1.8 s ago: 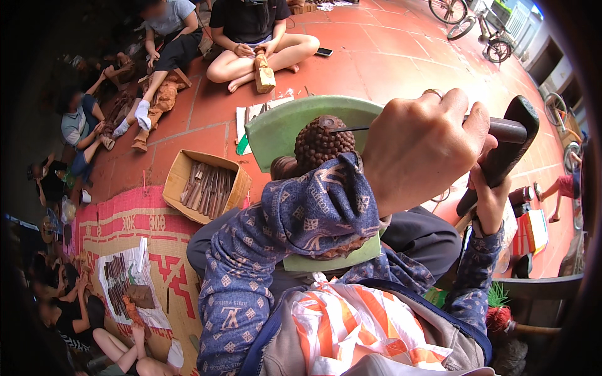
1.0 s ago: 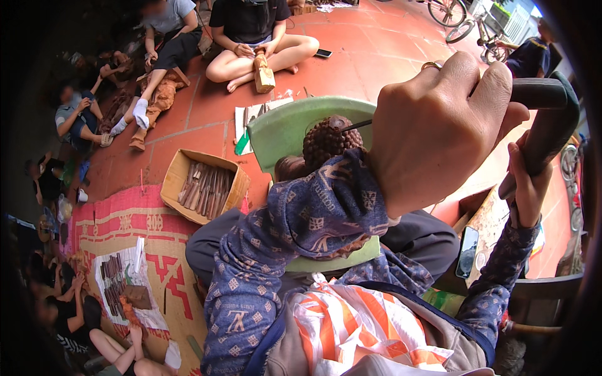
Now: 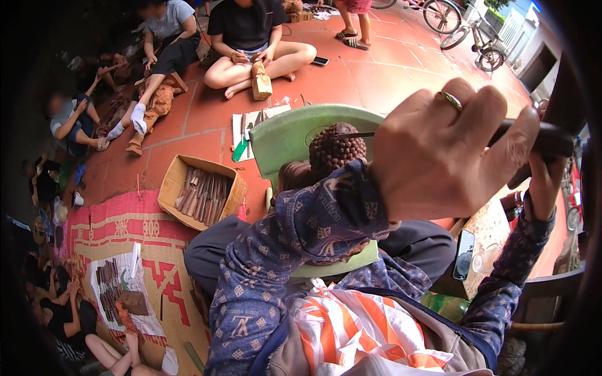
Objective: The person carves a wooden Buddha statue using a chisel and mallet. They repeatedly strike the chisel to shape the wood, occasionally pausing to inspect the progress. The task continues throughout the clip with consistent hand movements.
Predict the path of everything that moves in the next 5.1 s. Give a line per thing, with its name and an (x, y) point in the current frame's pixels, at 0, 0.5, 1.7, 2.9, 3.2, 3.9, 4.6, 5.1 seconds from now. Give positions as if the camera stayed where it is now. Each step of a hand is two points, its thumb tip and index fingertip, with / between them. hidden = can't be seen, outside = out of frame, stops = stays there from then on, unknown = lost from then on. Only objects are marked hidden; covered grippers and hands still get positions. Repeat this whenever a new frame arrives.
wood-handled chisel: (513, 133) (485, 175) (501, 158) (485, 197) (483, 221) (483, 235) (289, 170) (282, 156)
dark flat wooden mallet: (557, 118) (496, 169) (535, 189) (508, 215) (508, 231) (520, 248) (401, 213) (377, 225)
dark wooden Buddha statue: (329, 165) (329, 165) (329, 165) (329, 165) (329, 165) (329, 165) (329, 165) (341, 197)
left hand: (496, 148)/(506, 109) (462, 186)/(466, 155) (482, 178)/(498, 140) (465, 210)/(471, 172) (458, 234)/(464, 189) (460, 251)/(467, 200) (322, 171)/(312, 141) (317, 195)/(323, 116)
right hand: (519, 130)/(523, 117) (467, 178)/(472, 168) (505, 177)/(513, 169) (462, 201)/(477, 193) (474, 200)/(475, 203) (487, 214)/(501, 209) (383, 233)/(385, 231) (358, 242)/(365, 235)

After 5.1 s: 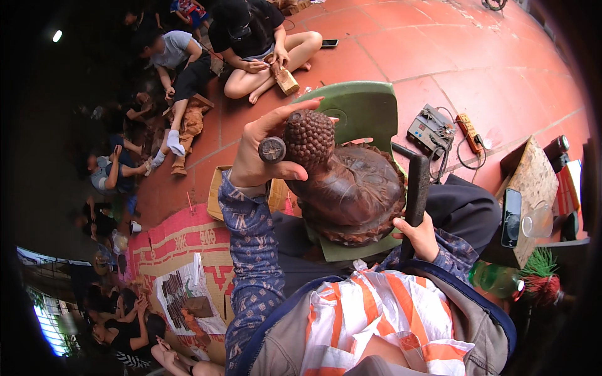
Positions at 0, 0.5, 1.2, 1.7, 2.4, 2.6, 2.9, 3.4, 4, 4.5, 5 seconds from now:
wood-handled chisel: (272, 151) (304, 199) (317, 150) (499, 106) (475, 59) (476, 62) (484, 91) (484, 227) (480, 235) (490, 252) (498, 257)
dark flat wooden mallet: (415, 199) (419, 198) (461, 145) (517, 121) (500, 99) (500, 103) (507, 121) (501, 147) (523, 202) (536, 242) (558, 250)
dark wooden Buddha statue: (337, 179) (338, 180) (328, 158) stops
left hand: (306, 181)/(311, 102) (339, 196)/(320, 121) (363, 208)/(320, 118) (485, 125)/(474, 100) (472, 85)/(449, 65) (472, 88)/(450, 68) (472, 112)/(454, 93) (460, 223)/(460, 196) (454, 238)/(442, 203) (466, 257)/(448, 211) (478, 283)/(461, 207)
right hand: (396, 219)/(404, 211) (399, 206)/(405, 203) (445, 154)/(448, 149) (488, 133)/(491, 128) (478, 117)/(481, 110) (478, 120)/(480, 111) (478, 130)/(480, 119) (470, 161)/(477, 150) (484, 178)/(496, 174) (517, 180)/(534, 188) (545, 180)/(562, 194)

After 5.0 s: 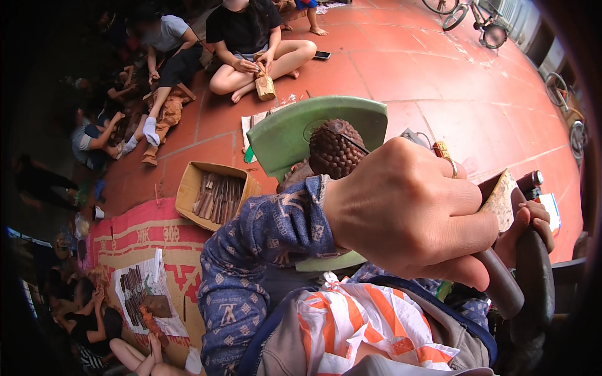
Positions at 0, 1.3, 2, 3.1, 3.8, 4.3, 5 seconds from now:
wood-handled chisel: (491, 268) (496, 158) (493, 130) (497, 65) (519, 137) (494, 191) (475, 271)
dark flat wooden mallet: (531, 268) (508, 172) (507, 150) (523, 120) (555, 110) (520, 163) (517, 178)
left hand: (475, 289)/(459, 226) (484, 170)/(468, 151) (482, 148)/(461, 127) (493, 90)/(469, 62) (493, 140)/(510, 108) (472, 203)/(479, 165) (455, 262)/(471, 227)
right hand: (523, 209)/(537, 222) (477, 173)/(480, 170) (477, 155)/(482, 150) (493, 133)/(497, 114) (528, 130)/(530, 109) (483, 163)/(494, 148) (481, 175)/(493, 156)

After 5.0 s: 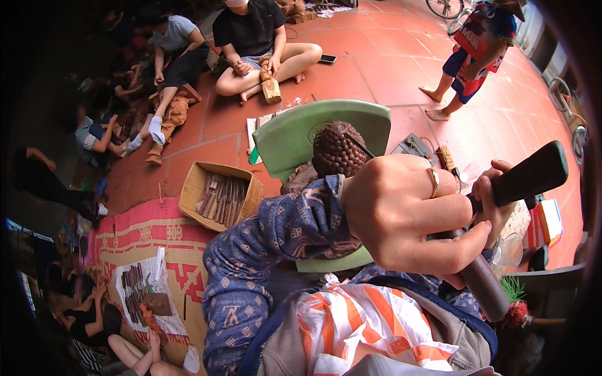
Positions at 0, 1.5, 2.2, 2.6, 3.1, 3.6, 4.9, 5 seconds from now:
wood-handled chisel: (474, 270) (484, 145) (503, 186) (479, 164) (491, 175) (491, 163) (491, 103) (492, 97)
dark flat wooden mallet: (517, 180) (489, 173) (507, 161) (496, 178) (521, 171) (514, 176) (511, 137) (520, 134)
left hand: (454, 262)/(470, 226) (469, 162)/(466, 129) (483, 203)/(485, 156) (462, 180)/(466, 146) (471, 187)/(484, 150) (472, 176)/(479, 139) (476, 125)/(469, 84) (476, 120)/(469, 76)
right hand: (483, 178)/(494, 160) (462, 178)/(468, 164) (463, 182)/(469, 167) (461, 179)/(465, 172) (473, 182)/(484, 164) (474, 179)/(480, 166) (489, 146)/(493, 128) (492, 140)/(497, 117)

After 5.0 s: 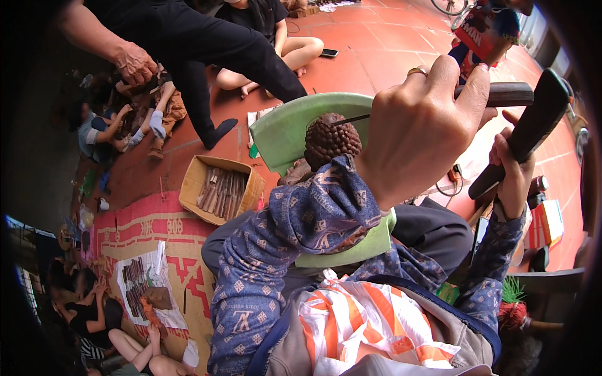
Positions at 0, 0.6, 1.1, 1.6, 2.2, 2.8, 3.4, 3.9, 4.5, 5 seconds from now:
wood-handled chisel: (495, 95) (493, 57) (514, 48) (513, 108) (506, 52) (519, 91) (436, 296) (422, 291) (277, 193) (281, 231)
dark flat wooden mallet: (523, 133) (542, 101) (563, 90) (557, 113) (565, 93) hidden (533, 246) (516, 253) (407, 201) (389, 218)
dark wooden Buddha statue: (325, 160) (325, 160) (325, 160) (325, 160) (325, 160) (325, 160) (325, 160) (325, 160) (335, 191) (334, 192)
left hand: (478, 118)/(471, 72) (486, 83)/(467, 32) (494, 86)/(495, 29) (502, 130)/(476, 105) (508, 84)/(476, 43) (498, 116)/(507, 74) (412, 273)/(434, 260) (407, 277)/(407, 245) (300, 201)/(299, 180) (301, 227)/(300, 207)
right hand: (494, 139)/(499, 115) (517, 114)/(520, 112) (537, 104)/(540, 97) (528, 130)/(533, 115) (534, 102)/(537, 88) (540, 101)/(540, 83) (503, 206)/(532, 189) (481, 215)/(504, 199) (382, 215)/(387, 198) (359, 234)/(373, 211)

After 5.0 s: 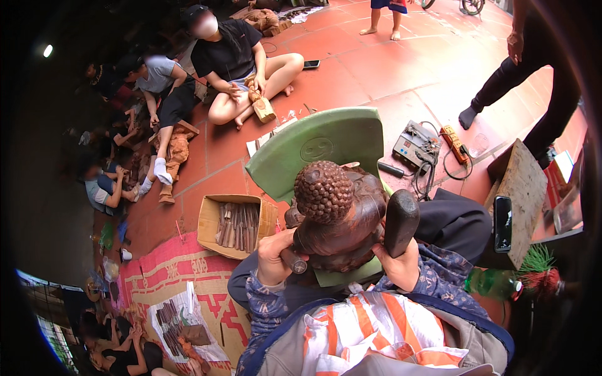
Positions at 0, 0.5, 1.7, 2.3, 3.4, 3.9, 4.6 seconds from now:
wood-handled chisel: (293, 260) (338, 288) (452, 109) (408, 68) (401, 60) (403, 38) (400, 26)
dark flat wooden mallet: (400, 226) (378, 184) (450, 88) (421, 85) (420, 74) (433, 60) (451, 41)
dark wooden Buddha statue: (334, 216) (335, 228) (314, 209) stops
left hand: (312, 253)/(307, 234) (350, 278)/(332, 262) (441, 130)/(431, 115) (396, 97)/(386, 79) (386, 91)/(375, 63) (395, 70)/(377, 21) (386, 58)/outside
right hand: (373, 247)/(382, 222) (368, 208)/(364, 197) (439, 100)/(428, 88) (406, 102)/(398, 89) (408, 88)/(396, 73) (418, 77)/(404, 60) (433, 56)/(429, 50)

